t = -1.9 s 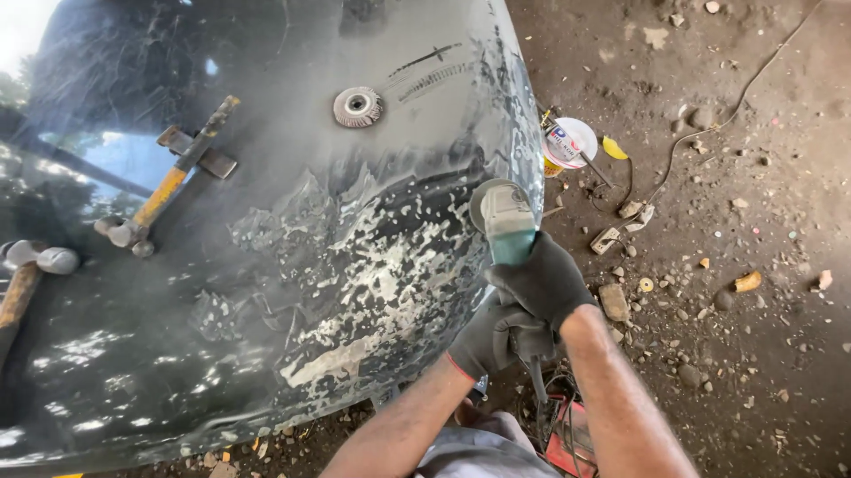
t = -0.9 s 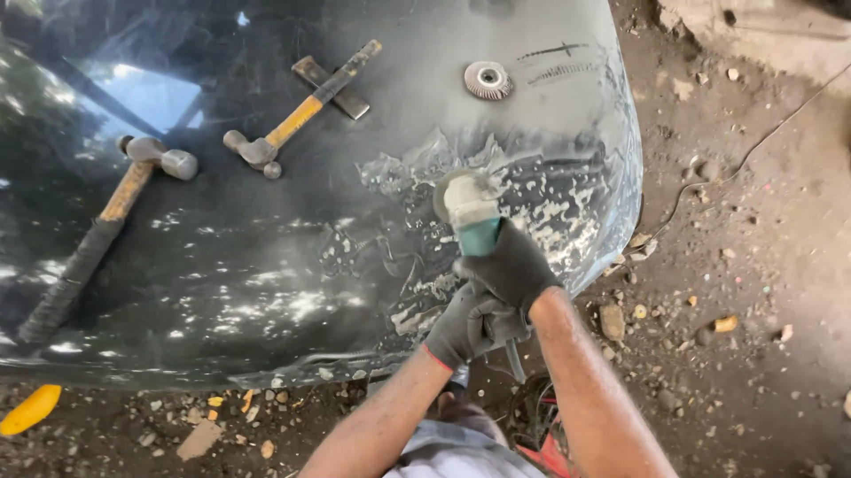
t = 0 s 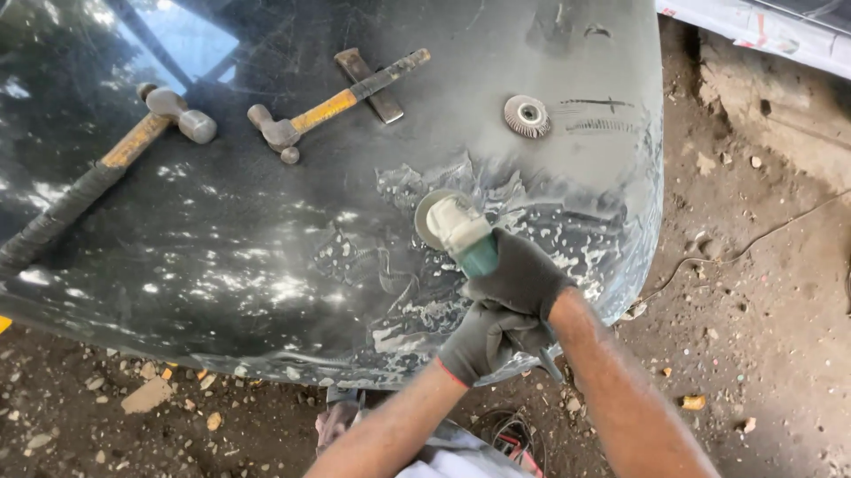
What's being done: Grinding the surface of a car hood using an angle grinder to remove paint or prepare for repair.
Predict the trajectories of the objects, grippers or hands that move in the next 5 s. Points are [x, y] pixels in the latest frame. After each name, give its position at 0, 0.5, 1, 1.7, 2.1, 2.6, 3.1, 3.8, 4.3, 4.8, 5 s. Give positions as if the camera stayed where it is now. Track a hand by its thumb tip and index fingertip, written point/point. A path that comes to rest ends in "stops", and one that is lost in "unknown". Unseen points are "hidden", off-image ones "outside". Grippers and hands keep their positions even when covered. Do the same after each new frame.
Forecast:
teal and silver angle grinder: [477, 255] [488, 212] [455, 220] [421, 193] [414, 192] [482, 242] [488, 270] [469, 240] [463, 248] [450, 256] [426, 265]
left hand: [526, 321]/[526, 296] [524, 292]/[530, 277] [507, 295]/[516, 287] [473, 249]/[471, 226] [466, 251]/[463, 230] [521, 321]/[526, 299] [530, 342]/[535, 317] [503, 316]/[506, 292] [497, 312]/[499, 286] [491, 331]/[494, 302] [472, 348]/[475, 326]
right hand: [471, 285]/[476, 247] [471, 233]/[479, 227] [448, 245]/[458, 218] [411, 219]/[424, 176] [403, 224]/[417, 180] [464, 267]/[479, 236] [473, 303]/[486, 259] [450, 266]/[471, 231] [441, 275]/[463, 237] [433, 279]/[459, 242] [404, 297]/[419, 260]

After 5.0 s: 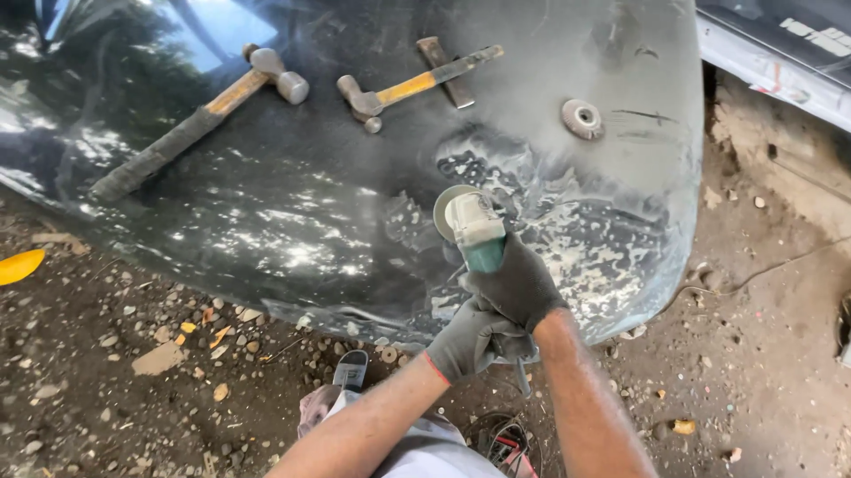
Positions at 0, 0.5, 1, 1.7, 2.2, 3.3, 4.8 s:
teal and silver angle grinder: [483, 254] [427, 257] [467, 292] [538, 282] [530, 268] [550, 256] [548, 221]
left hand: [514, 338]/[519, 317] [470, 321]/[472, 300] [485, 377]/[500, 374] [539, 367]/[547, 349] [553, 351]/[562, 331] [565, 339]/[573, 313] [580, 294]/[582, 280]
right hand: [469, 279]/[479, 248] [411, 278]/[420, 234] [452, 316]/[488, 289] [515, 296]/[545, 276] [513, 290]/[539, 254] [528, 274]/[559, 252] [533, 240]/[558, 205]

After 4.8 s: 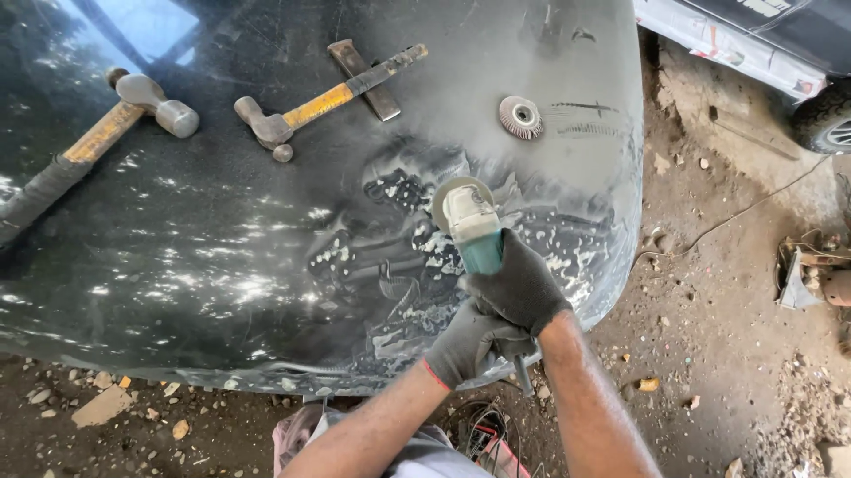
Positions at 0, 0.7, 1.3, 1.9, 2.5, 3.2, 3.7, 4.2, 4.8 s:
teal and silver angle grinder: [481, 252] [493, 226] [508, 256] [514, 246] [506, 249] [499, 251] [518, 222] [522, 243] [518, 230]
left hand: [521, 330]/[523, 312] [534, 299]/[535, 277] [546, 338]/[549, 313] [534, 328]/[546, 309] [526, 331]/[540, 318] [520, 331]/[533, 317] [533, 292]/[542, 286] [543, 319]/[555, 307] [531, 301]/[540, 291]
right hand: [466, 279]/[491, 235] [480, 246]/[497, 212] [494, 278]/[509, 241] [493, 269]/[510, 260] [487, 270]/[502, 262] [476, 277]/[489, 270] [504, 240]/[525, 243] [494, 268]/[510, 254] [496, 252]/[507, 239]

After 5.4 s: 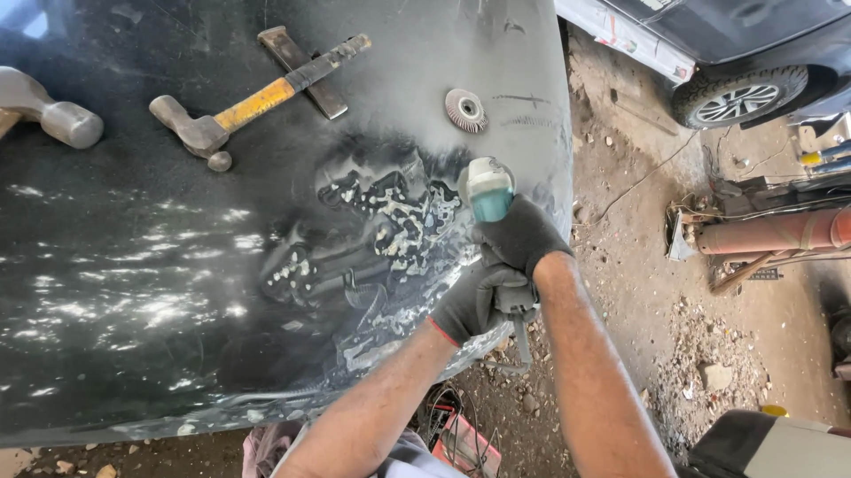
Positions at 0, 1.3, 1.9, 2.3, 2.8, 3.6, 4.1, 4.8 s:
teal and silver angle grinder: [492, 207] [457, 272] [461, 300] [428, 354] [446, 327] [479, 300] [489, 317] [487, 306]
left hand: [520, 279]/[529, 266] [490, 357]/[500, 339] [476, 385]/[478, 365] [458, 450]/[481, 445] [482, 404]/[488, 372] [509, 394]/[511, 362] [535, 401]/[537, 373] [521, 387]/[521, 359]
right hand: [474, 231]/[486, 222] [438, 297]/[450, 287] [433, 326]/[444, 308] [416, 388]/[426, 348] [438, 364]/[449, 321] [467, 331]/[483, 297] [486, 338]/[491, 301] [474, 339]/[487, 305]

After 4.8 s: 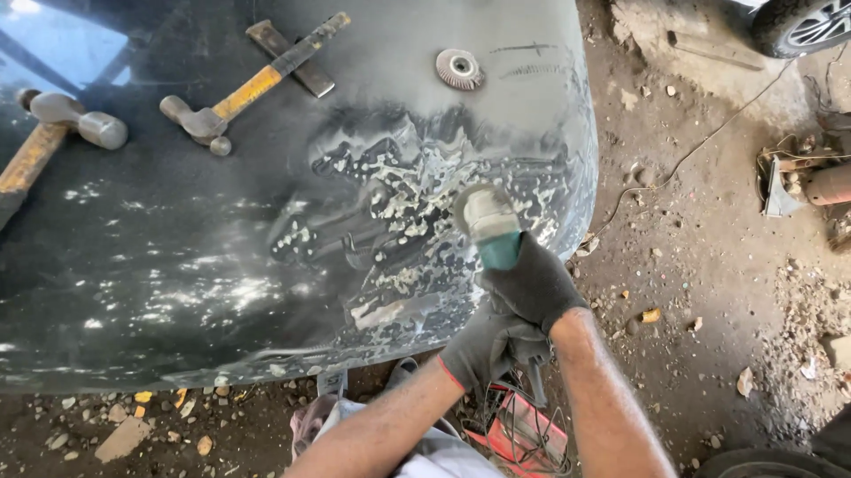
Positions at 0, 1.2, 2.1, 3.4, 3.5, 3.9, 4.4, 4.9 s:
teal and silver angle grinder: [499, 250] [435, 275] [489, 236] [498, 209] [536, 216] [518, 220] [522, 227] [533, 234]
left hand: [537, 330]/[539, 303] [475, 368]/[492, 366] [523, 329]/[534, 312] [519, 294]/[531, 279] [550, 314]/[569, 300] [533, 318]/[550, 308] [526, 322]/[533, 323] [525, 320]/[539, 317]
right hand: [483, 280]/[501, 249] [428, 303]/[452, 266] [478, 263]/[492, 230] [484, 232]/[493, 217] [514, 234]/[520, 218] [502, 237]/[512, 222] [507, 245]/[524, 228] [515, 255]/[525, 231]

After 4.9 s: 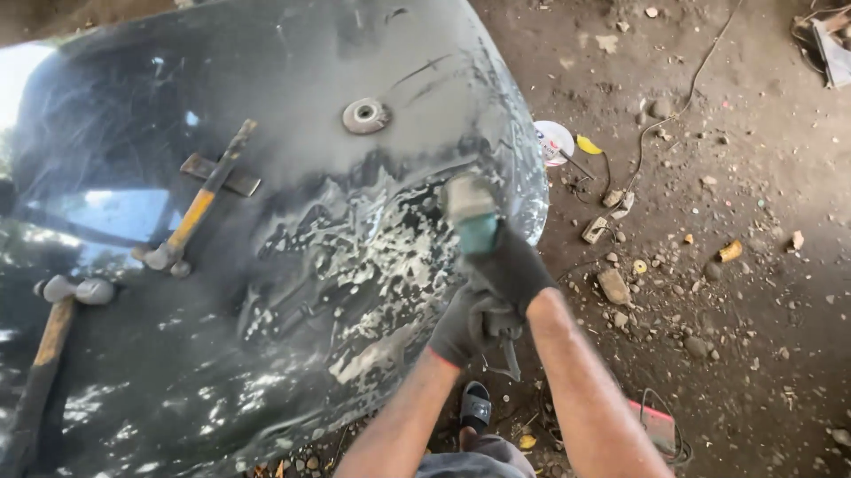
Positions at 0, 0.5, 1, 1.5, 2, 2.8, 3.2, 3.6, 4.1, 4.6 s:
teal and silver angle grinder: [477, 234] [455, 235] [443, 234] [455, 226] [430, 248] [435, 236] [469, 219] [452, 242] [472, 207] [461, 197]
left hand: [504, 318]/[514, 310] [492, 300]/[496, 275] [493, 308]/[503, 298] [492, 290]/[498, 269] [474, 313]/[480, 297] [475, 303]/[474, 272] [502, 293]/[510, 271] [509, 301]/[509, 280] [514, 271]/[517, 252] [510, 251]/[506, 229]
right hand: [464, 262]/[472, 233] [442, 264]/[445, 234] [439, 261]/[445, 236] [448, 252]/[457, 224] [422, 273]/[427, 247] [433, 260]/[439, 231] [459, 252]/[470, 229] [448, 267]/[455, 231] [463, 236]/[474, 209] [458, 220]/[462, 193]

